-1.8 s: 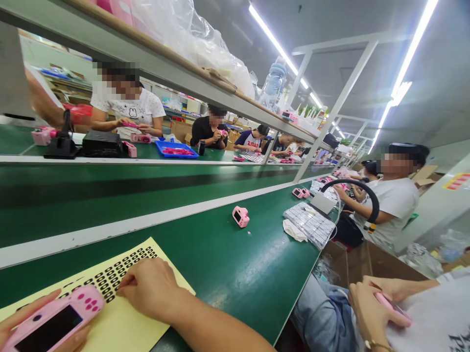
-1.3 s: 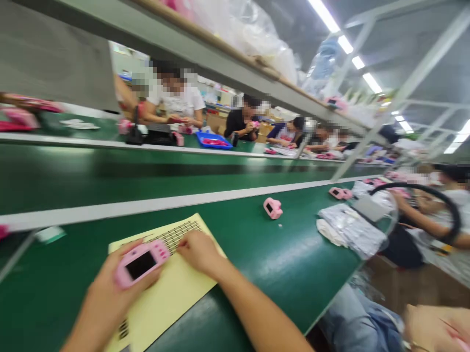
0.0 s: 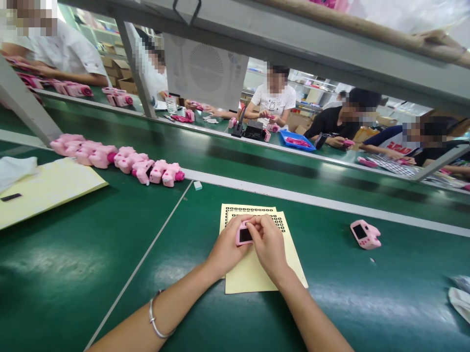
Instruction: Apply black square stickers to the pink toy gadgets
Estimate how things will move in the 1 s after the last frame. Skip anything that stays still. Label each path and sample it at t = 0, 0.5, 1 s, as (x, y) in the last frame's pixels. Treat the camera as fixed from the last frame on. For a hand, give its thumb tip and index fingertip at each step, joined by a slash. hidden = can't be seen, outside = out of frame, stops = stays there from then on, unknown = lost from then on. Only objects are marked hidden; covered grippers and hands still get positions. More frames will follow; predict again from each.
left hand: (253, 241)/(255, 219) (256, 232)/(254, 223) (245, 225)/(250, 224)
right hand: (251, 225)/(249, 227) (254, 226)/(259, 225) (251, 230)/(252, 230)

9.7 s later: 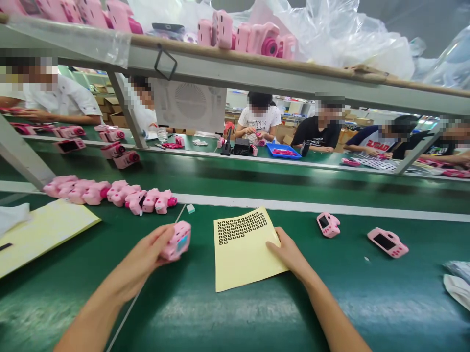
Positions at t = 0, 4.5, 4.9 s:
pink toy camera: (176, 242) (231, 235) (228, 236)
yellow sheet of black stickers: (248, 248) (249, 259) (249, 259)
left hand: (179, 229)/(182, 227) (222, 222)/(230, 220) (220, 223)/(229, 222)
right hand: (270, 243)/(268, 237) (256, 234)/(257, 235) (253, 243)/(251, 243)

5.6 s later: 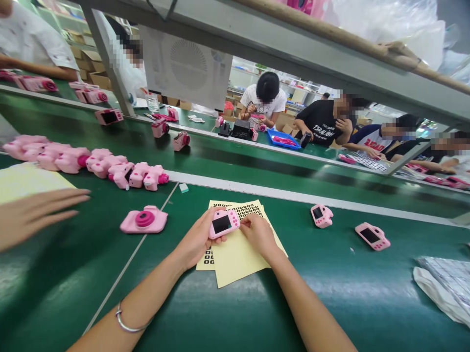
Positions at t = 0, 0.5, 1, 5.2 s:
pink toy camera: (224, 224) (224, 224) (226, 237) (311, 203)
left hand: (218, 208)/(227, 211) (218, 209)/(228, 212) (228, 219)/(237, 221) unknown
right hand: (242, 225)/(242, 227) (244, 224)/(244, 226) (234, 226)/(233, 227) (308, 203)/(310, 206)

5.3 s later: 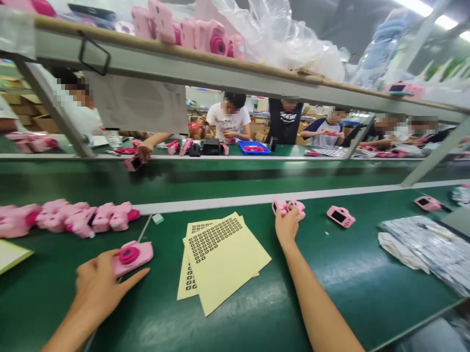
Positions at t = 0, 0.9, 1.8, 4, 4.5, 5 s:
pink toy camera: (132, 256) (208, 255) (202, 247) (211, 240) stops
left hand: (142, 265)/(118, 251) (204, 234)/(213, 252) (212, 251)/(197, 224) unknown
right hand: (280, 208)/(287, 206) (219, 245)/(214, 239) (209, 259)/(219, 252) (220, 241)/(223, 231) (219, 240)/(224, 232) (220, 232)/(222, 227)

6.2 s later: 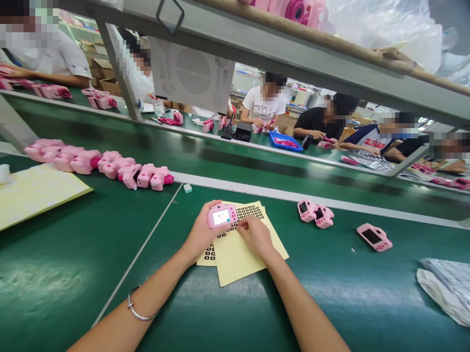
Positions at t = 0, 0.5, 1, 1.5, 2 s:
pink toy camera: (222, 217) (231, 225) (232, 230) stops
left hand: (232, 224)/(223, 204) (237, 234)/(233, 211) (241, 238)/(239, 215) (240, 238)/(240, 217) (238, 226)/(238, 219)
right hand: (240, 227)/(240, 229) (246, 217)/(245, 220) (240, 221)/(239, 223) (269, 213)/(262, 217) (398, 202)/(373, 213)

